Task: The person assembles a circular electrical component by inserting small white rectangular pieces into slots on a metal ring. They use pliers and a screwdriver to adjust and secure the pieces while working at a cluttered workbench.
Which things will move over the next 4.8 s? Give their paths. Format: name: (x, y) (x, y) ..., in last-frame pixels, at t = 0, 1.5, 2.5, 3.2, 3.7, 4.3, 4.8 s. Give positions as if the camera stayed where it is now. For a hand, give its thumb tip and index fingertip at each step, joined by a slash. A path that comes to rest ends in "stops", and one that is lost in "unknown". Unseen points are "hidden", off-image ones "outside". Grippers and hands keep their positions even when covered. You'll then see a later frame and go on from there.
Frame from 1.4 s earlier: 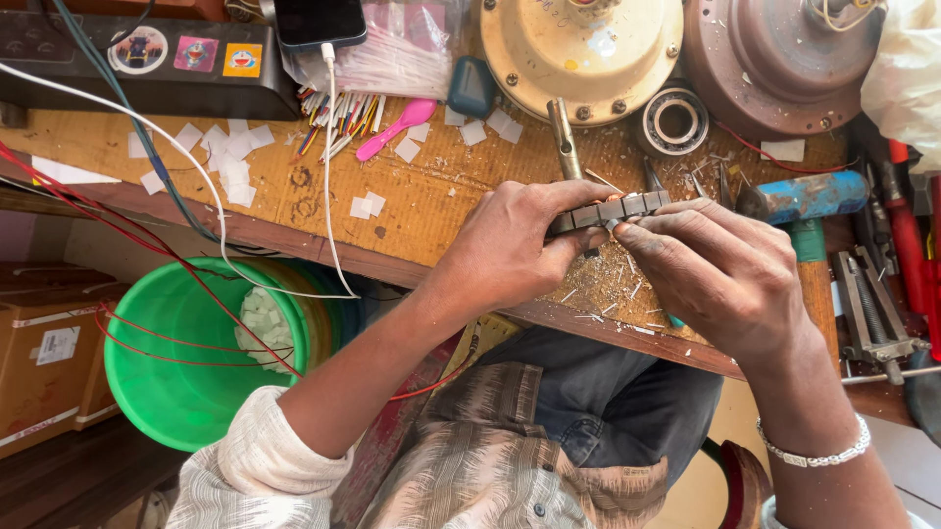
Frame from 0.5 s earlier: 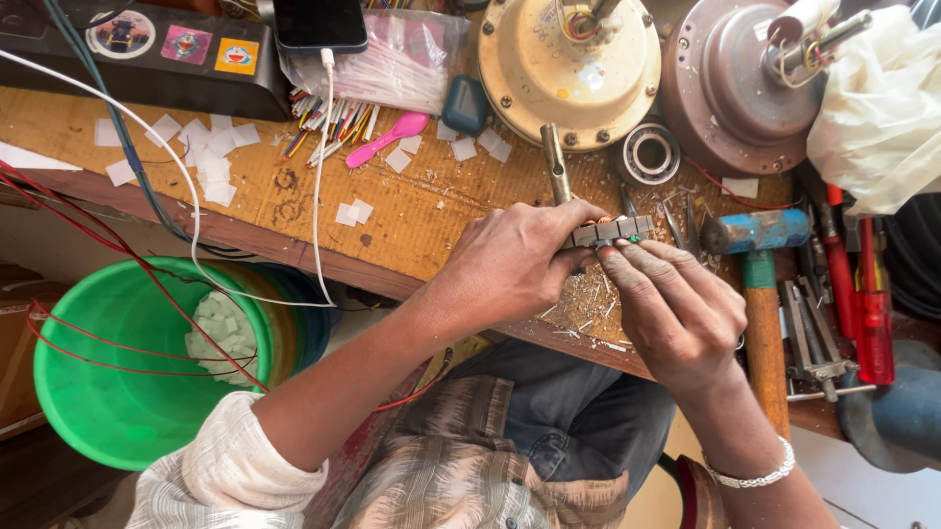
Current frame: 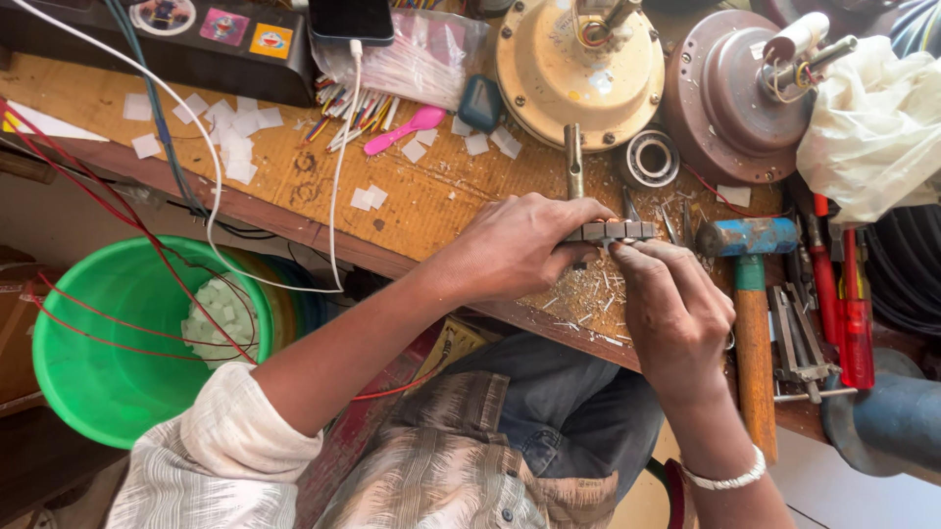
round metal stator with copper coils and shaft: (603, 232) (581, 272) (588, 267) (588, 258) (589, 257) (600, 216) (593, 219)
small green-handled screwdriver: hidden (640, 237) (640, 237) (640, 237) (640, 237) (661, 251) (683, 265)
left hand: (591, 253)/(606, 220) (568, 286)/(573, 247) (580, 284)/(566, 250) (579, 280)/(578, 252) (578, 264)/(586, 249) (600, 244)/(625, 188) (599, 237)/(593, 201)
right hand: (623, 254)/(619, 242) (583, 296)/(605, 258) (600, 287)/(623, 248) (600, 279)/(616, 245) (594, 272)/(613, 248) (641, 237)/(641, 197) (692, 267)/(695, 244)

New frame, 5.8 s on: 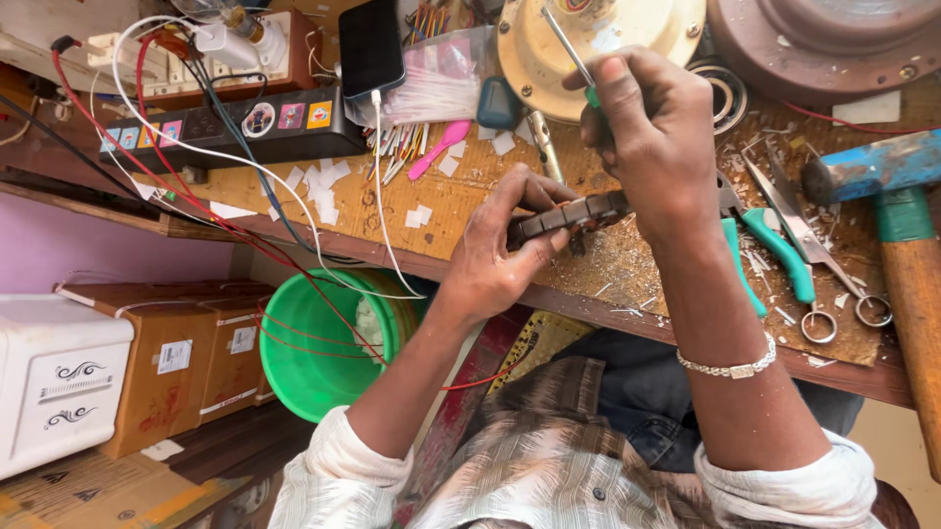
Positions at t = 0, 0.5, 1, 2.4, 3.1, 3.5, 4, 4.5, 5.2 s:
round metal stator with copper coils and shaft: (570, 219) (585, 227) (573, 221) (612, 247) (608, 233) (607, 229) (611, 244) (605, 232) (615, 242)
small green-handled screwdriver: (594, 94) (681, 118) (699, 277) (642, 333) (744, 346) (750, 327) (845, 341) (657, 326) (636, 317)
left hand: (560, 235)/(552, 208) (585, 249)/(577, 210) (574, 240)/(562, 193) (619, 292)/(619, 237) (597, 260)/(601, 215) (589, 257)/(599, 213) (599, 270)/(614, 235) (606, 264)/(595, 182) (594, 280)/(604, 245)
right hand: (615, 59)/(581, 85) (713, 81)/(664, 87) (698, 257)/(693, 236) (632, 333)/(646, 294) (732, 341)/(747, 320) (744, 331)/(751, 311) (845, 358)/(821, 319) (636, 327)/(656, 298) (623, 329)/(637, 291)

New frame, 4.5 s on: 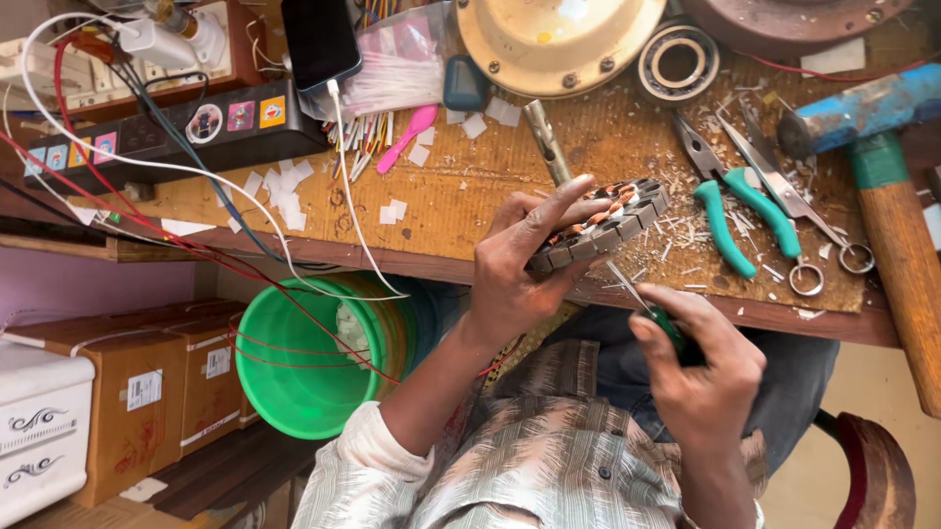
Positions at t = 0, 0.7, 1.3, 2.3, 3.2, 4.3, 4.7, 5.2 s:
round metal stator with copper coils and shaft: (595, 226) (606, 234) (608, 238) (603, 242) (595, 242) (605, 245) (586, 214) (562, 233)
small green-handled screwdriver: (656, 316) (632, 308) (621, 320) (621, 322) (597, 327) (698, 331) (660, 208) (629, 227)
left hand: (599, 258)/(582, 175) (588, 274)/(595, 239) (599, 279)/(609, 250) (591, 290)/(602, 249) (597, 277)/(599, 236) (589, 261)/(603, 220) (580, 239)/(567, 192) (568, 254)/(551, 214)
right hand: (635, 318)/(653, 287) (621, 322)/(633, 282) (623, 326)/(635, 295) (635, 330)/(628, 299) (630, 336)/(618, 301) (699, 329)/(706, 290) (636, 199)/(659, 164) (589, 212)/(619, 195)

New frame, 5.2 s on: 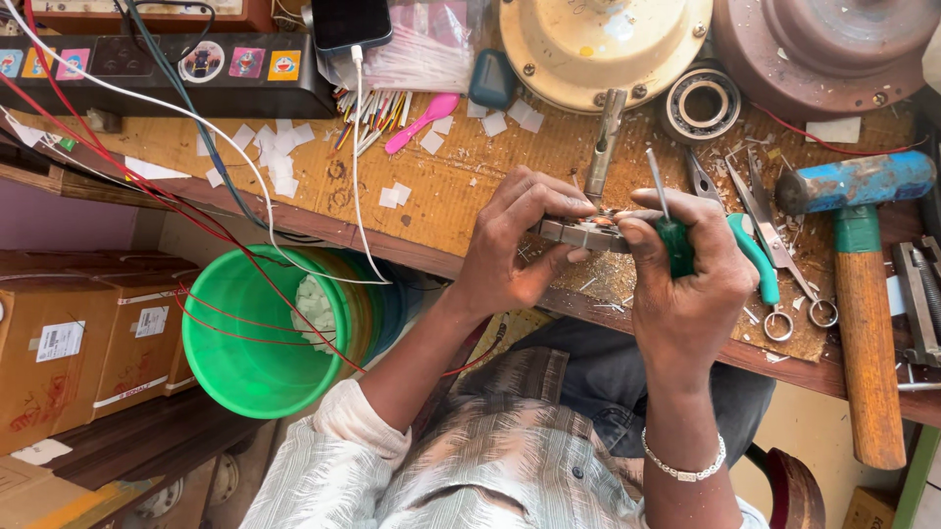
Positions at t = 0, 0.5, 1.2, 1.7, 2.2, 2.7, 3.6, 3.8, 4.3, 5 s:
round metal stator with copper coils and shaft: (588, 232) (604, 213) (615, 214) (603, 219) (591, 224) (584, 256) (603, 242) (605, 254) (609, 248) (609, 235)
small green-handled screwdriver: (672, 235) (713, 250) (670, 249) (640, 239) (622, 237) (669, 202) (752, 142) stops
left hand: (587, 254)/(582, 212) (595, 231)/(602, 177) (596, 227)/(613, 181) (582, 232)/(599, 193) (574, 240)/(590, 203) (574, 270)/(589, 232) (589, 267)/(588, 214) (591, 276)/(594, 225) (596, 272)/(595, 233) (598, 259)/(597, 207)
right hand: (622, 216)/(649, 205) (712, 263)/(720, 200) (649, 268)/(659, 236) (647, 261)/(639, 234) (649, 294)/(609, 242) (624, 314)/(607, 278) (702, 250)/(739, 217) (644, 269)/(655, 236) (648, 267)/(656, 238) (648, 259)/(659, 223)

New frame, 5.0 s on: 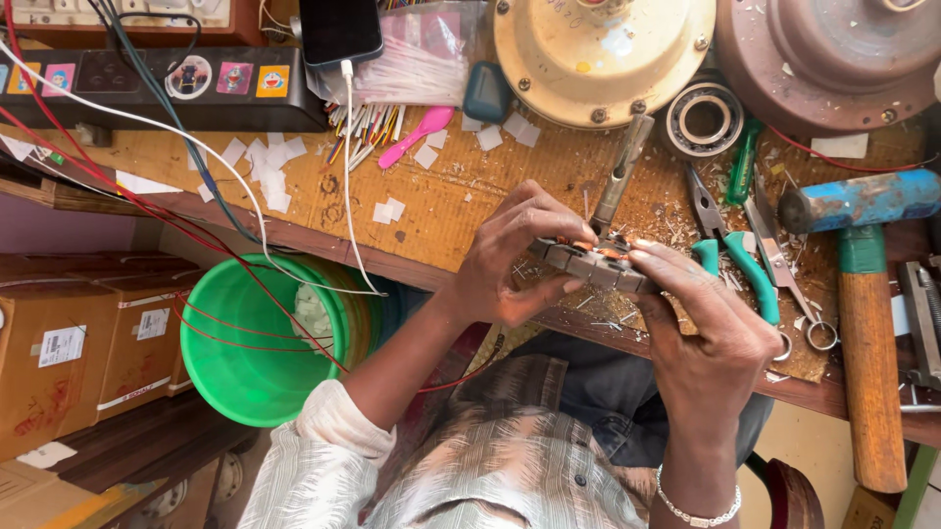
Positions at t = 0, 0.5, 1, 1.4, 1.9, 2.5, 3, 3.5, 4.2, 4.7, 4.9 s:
round metal stator with copper coils and shaft: (594, 262) (596, 236) (610, 217) (620, 205) (617, 213) (621, 208) (621, 208) (621, 208) (632, 201) (621, 195) (622, 199)
small white rectangular insulation piece: (750, 242) (750, 242) (752, 237) (779, 292) (813, 360) (765, 348) (668, 351) (668, 371) (667, 186) (647, 193) (643, 196)
left hand: (584, 284)/(581, 234) (573, 257)/(573, 214) (586, 242)/(598, 188) (600, 222)/(622, 169) (606, 230)/(620, 154) (559, 257)/(565, 229) (646, 374)/(665, 347) (652, 398)/(653, 387) (630, 232)/(644, 162) (613, 220)/(627, 170) (615, 221)/(626, 174)
right hand: (634, 284)/(644, 251) (788, 309)/(825, 274) (760, 253)/(770, 227) (740, 248)/(752, 233) (804, 375)/(824, 356) (777, 382)/(785, 358) (684, 371)/(696, 365) (663, 385)/(688, 396) (678, 207)/(689, 203) (648, 221)/(653, 216) (645, 219)/(644, 220)

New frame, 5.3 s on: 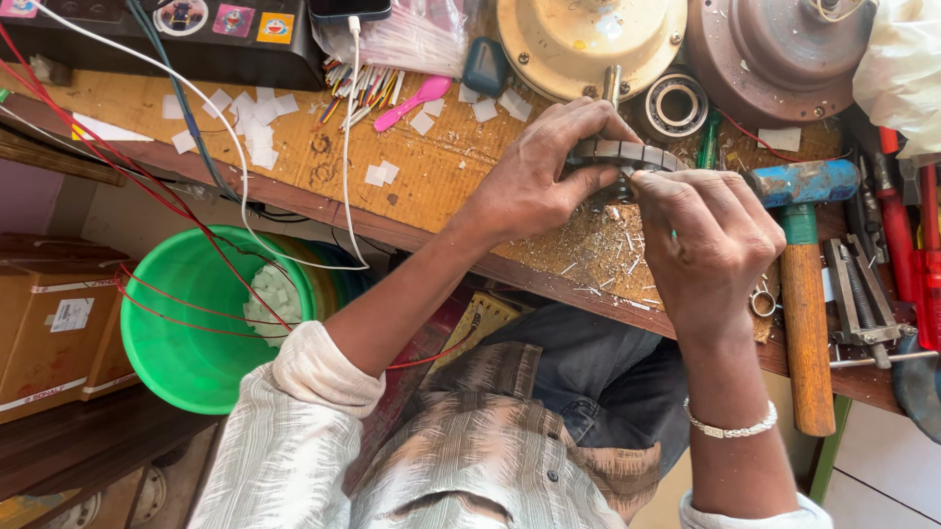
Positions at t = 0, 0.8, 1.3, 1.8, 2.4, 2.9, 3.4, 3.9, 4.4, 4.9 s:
round metal stator with copper coils and shaft: (623, 162) (617, 165) (613, 177) (610, 200) (607, 217) (611, 218) (610, 222) (614, 225) (607, 231) (628, 206)
small white rectangular insulation piece: hidden hidden hidden (611, 210) (605, 233) hidden hidden hidden hidden hidden
left hand: (617, 175)/(625, 147) (621, 180)/(627, 142) (609, 185)/(622, 149) (599, 217)/(623, 182) (597, 245)/(607, 194) (608, 247)/(617, 188) (599, 238)/(612, 193) (603, 245)/(623, 191) (608, 250)/(618, 211) (612, 227)/(628, 180)
right hand: (644, 180)/(645, 176) (635, 185)/(621, 174) (644, 192)/(638, 189) (614, 219)/(664, 175) (607, 243)/(631, 177) (607, 233)/(637, 175) (608, 230)/(637, 180) (614, 234)/(641, 185) (632, 249)/(636, 204) (633, 226)/(678, 178)

